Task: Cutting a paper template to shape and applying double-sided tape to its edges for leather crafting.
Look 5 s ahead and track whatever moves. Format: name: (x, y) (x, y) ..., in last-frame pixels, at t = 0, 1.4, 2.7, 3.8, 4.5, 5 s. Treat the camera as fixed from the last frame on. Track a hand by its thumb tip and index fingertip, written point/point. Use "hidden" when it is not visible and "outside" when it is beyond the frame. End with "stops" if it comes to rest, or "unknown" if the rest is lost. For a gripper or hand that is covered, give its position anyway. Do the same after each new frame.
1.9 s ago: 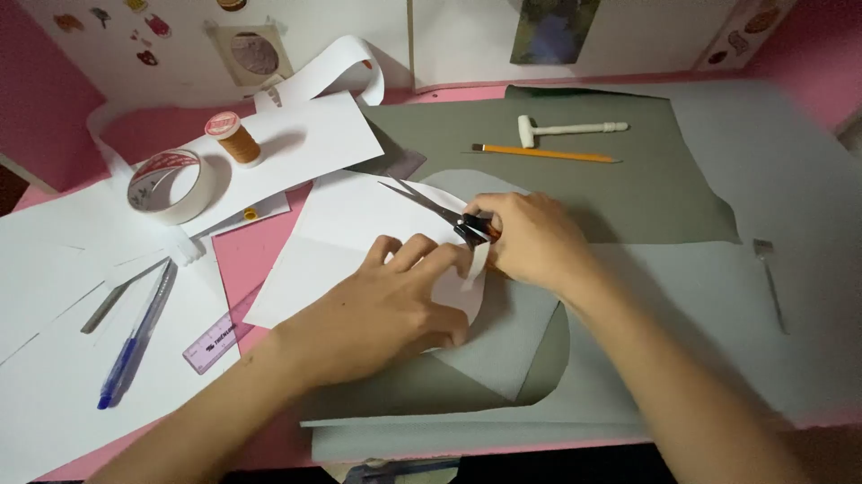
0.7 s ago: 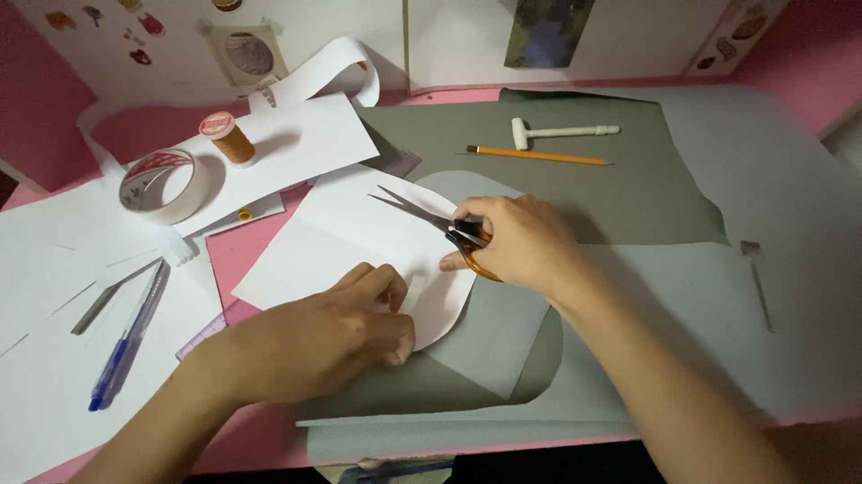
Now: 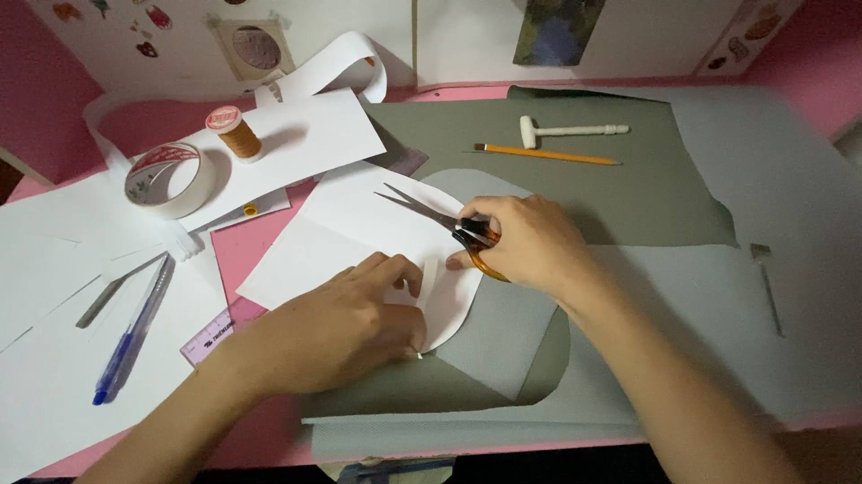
orange-handled scissors: (453, 225) (455, 226) (450, 223) (458, 198) (412, 248) (412, 246)
white double-sided tape strip: (428, 280) (427, 264) (410, 251) (345, 175) (342, 175) (356, 188)
left hand: (412, 349)/(409, 355) (377, 341)/(395, 345) (406, 340)/(419, 313) (356, 182)/(352, 180) (341, 177)/(311, 146) (355, 198)/(316, 159)
right hand: (442, 269)/(464, 236) (449, 259)/(462, 237) (452, 263)/(456, 231) (429, 230)/(447, 203) (387, 296)/(396, 261) (387, 296)/(404, 269)

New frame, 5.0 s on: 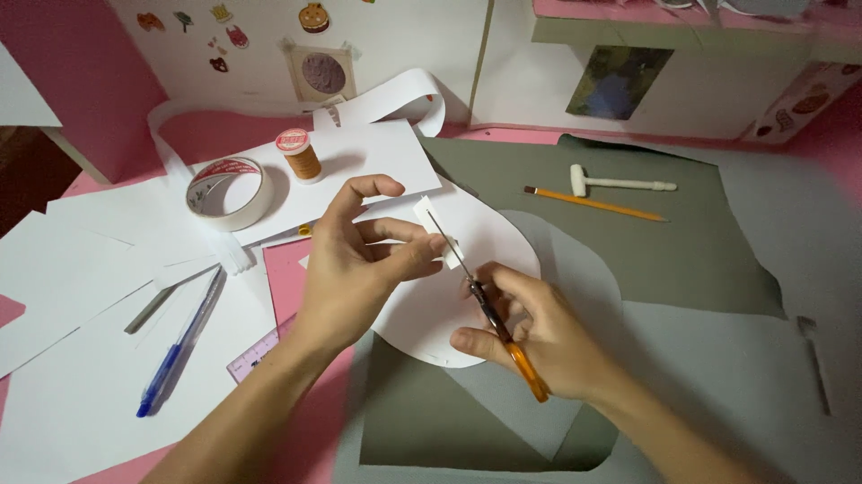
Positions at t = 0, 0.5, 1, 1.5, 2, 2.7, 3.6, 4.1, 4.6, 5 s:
orange-handled scissors: (478, 290) (478, 292) (479, 293) (477, 295) (474, 293) (477, 299) (473, 296) (474, 297) (466, 301) (495, 296)
white double-sided tape strip: (439, 233) (434, 232) (433, 232) (434, 230) (434, 238) (436, 242) (424, 240) (424, 236) (393, 211) (400, 210)
left hand: (440, 243)/(401, 200) (434, 237)/(398, 196) (434, 236)/(395, 199) (431, 230)/(418, 210) (422, 216)/(419, 226) (425, 224)/(420, 234) (421, 232)/(423, 241) (421, 233)/(422, 241) (370, 195)/(365, 204) (381, 190)/(381, 205)
right hand: (451, 339)/(466, 311) (452, 338)/(472, 318) (450, 340)/(478, 319) (446, 340)/(474, 321) (445, 339)/(474, 320) (441, 345)/(483, 323) (432, 362)/(494, 323) (429, 368)/(491, 324) (430, 383)/(471, 307) (463, 325)/(483, 315)

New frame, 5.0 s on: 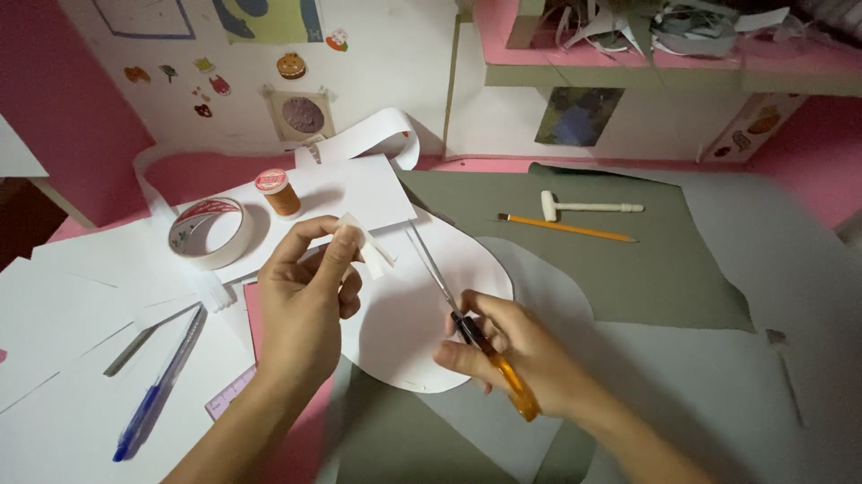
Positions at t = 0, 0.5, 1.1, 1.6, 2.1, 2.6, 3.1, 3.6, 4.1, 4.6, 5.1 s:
orange-handled scissors: (463, 324) (441, 333) (442, 327) (444, 329) (480, 278) (474, 287) (564, 282) (575, 287) (560, 298) stops
rounded white paper template: (404, 298) (404, 298) (404, 298) (404, 298) (404, 298) (404, 298) (470, 337) (433, 302) (416, 294) (412, 297) (414, 291)
white double-sided tape strip: (368, 246) (401, 272) (413, 286) (411, 285) (384, 223) (428, 265) (444, 255) (467, 236) (446, 237) (436, 203) (421, 214)
narrow white tape strip: hidden hidden hidden hidden (445, 256) (441, 286) (484, 311) (484, 308) (483, 305) (511, 296) (489, 331)
left hand: (349, 228)/(350, 242) (387, 250)/(387, 260) (399, 259)/(403, 269) (397, 261)/(397, 271) (380, 253)/(371, 225) (413, 289)/(417, 248) (454, 327)/(436, 259) (429, 359)/(446, 259) (436, 341)/(432, 246) (427, 351)/(417, 224) (448, 342)/(418, 235)
right hand: (432, 354)/(454, 343) (413, 376)/(432, 363) (406, 368)/(443, 362) (407, 368)/(465, 362) (501, 307)/(493, 267) (487, 312)/(487, 270) (553, 340)/(567, 287) (568, 342)/(593, 295) (499, 313)/(490, 284) (489, 306)/(487, 312) (470, 349)/(484, 346)

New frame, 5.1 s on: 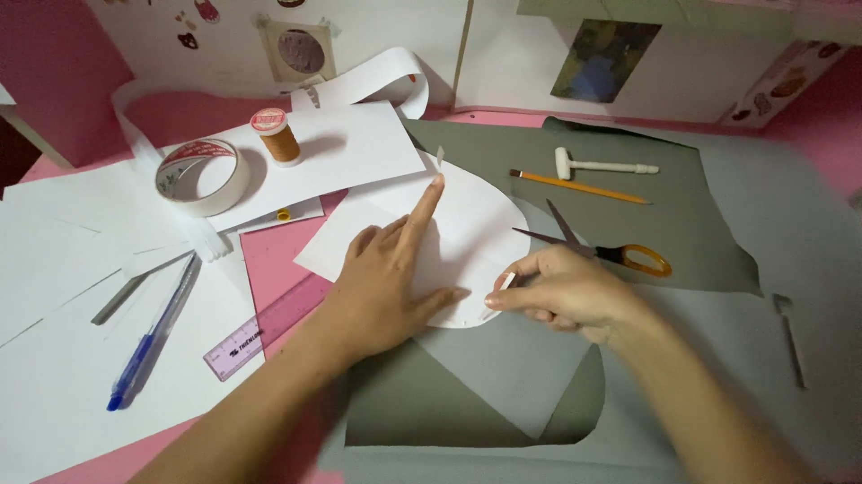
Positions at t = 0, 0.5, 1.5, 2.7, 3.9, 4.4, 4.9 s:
narrow white tape strip: (504, 286) (512, 281) (517, 281) (517, 278) (520, 281) (512, 279) (512, 280)
right hand: (484, 304)/(497, 302) (492, 303)/(508, 297) (490, 304)/(517, 300) (496, 283)/(509, 301) (518, 271)/(521, 285) (514, 272)/(516, 285) (511, 273)/(517, 283)

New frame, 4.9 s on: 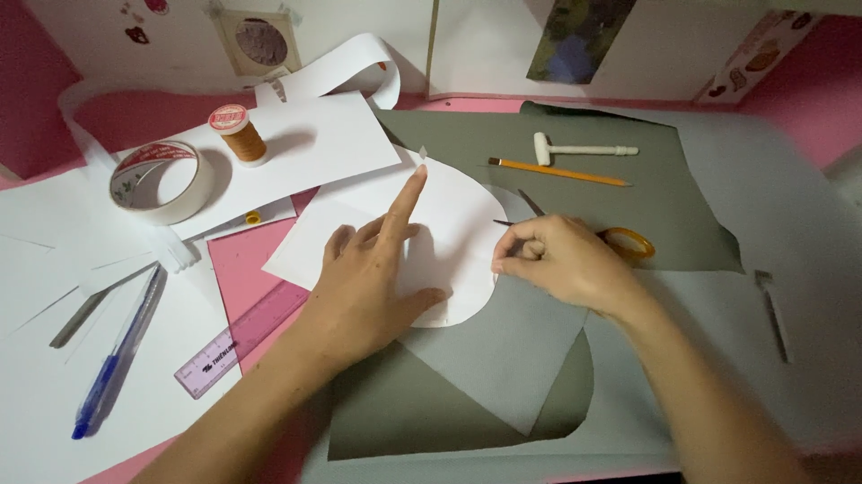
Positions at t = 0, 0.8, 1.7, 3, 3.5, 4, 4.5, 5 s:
orange-handled scissors: (563, 234) (563, 234) (563, 234) (563, 234) (563, 234) (572, 175) (534, 145) (441, 243)
white double-sided tape strip: (423, 155) (416, 154) (421, 153) (422, 170) (417, 238) (395, 218) (382, 203) (363, 187)
left hand: (439, 303)/(420, 175) (439, 301)/(414, 175) (439, 301)/(420, 170) (426, 311)/(420, 184) (405, 230)/(410, 237) (405, 224)/(393, 211) (380, 203)/(348, 163) (355, 179)/(362, 187)
right hand: (493, 266)/(499, 275) (493, 258)/(517, 260) (490, 263)/(526, 251) (479, 273)/(526, 264) (607, 281)/(584, 226) (567, 205)/(570, 166) (566, 219)/(531, 166) (454, 298)/(437, 240)

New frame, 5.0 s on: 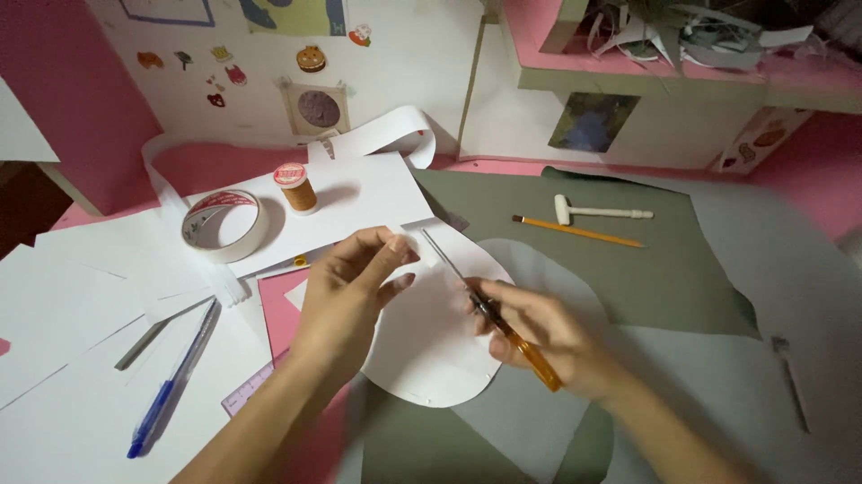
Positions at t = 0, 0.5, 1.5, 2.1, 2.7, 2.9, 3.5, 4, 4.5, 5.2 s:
orange-handled scissors: (480, 300) (462, 309) (457, 313) (461, 315) (466, 316) (465, 317) (468, 318) (477, 289) (484, 306) (501, 279)
white double-sided tape strip: (408, 243) (423, 252) (418, 254) (419, 258) (416, 257) (415, 256) (414, 261) (340, 193) (413, 189) hidden
thin white tape sliver: hidden hidden hidden hidden hidden hidden hidden hidden (443, 278) (461, 268)
left hand: (403, 237)/(406, 243) (409, 253)/(419, 257) (406, 254)/(417, 255) (406, 253)/(416, 262) (404, 251)/(413, 268) (404, 250)/(410, 267) (402, 250)/(408, 268) (337, 209)/(335, 207) (419, 267)/(396, 205) (447, 285)/(439, 265)
right hand: (484, 348)/(469, 293) (474, 369)/(457, 301) (452, 364)/(441, 313) (453, 363)/(447, 300) (453, 363)/(450, 300) (454, 364)/(452, 302) (456, 360)/(457, 300) (463, 343)/(477, 275) (518, 320)/(473, 288) (546, 296)/(492, 261)

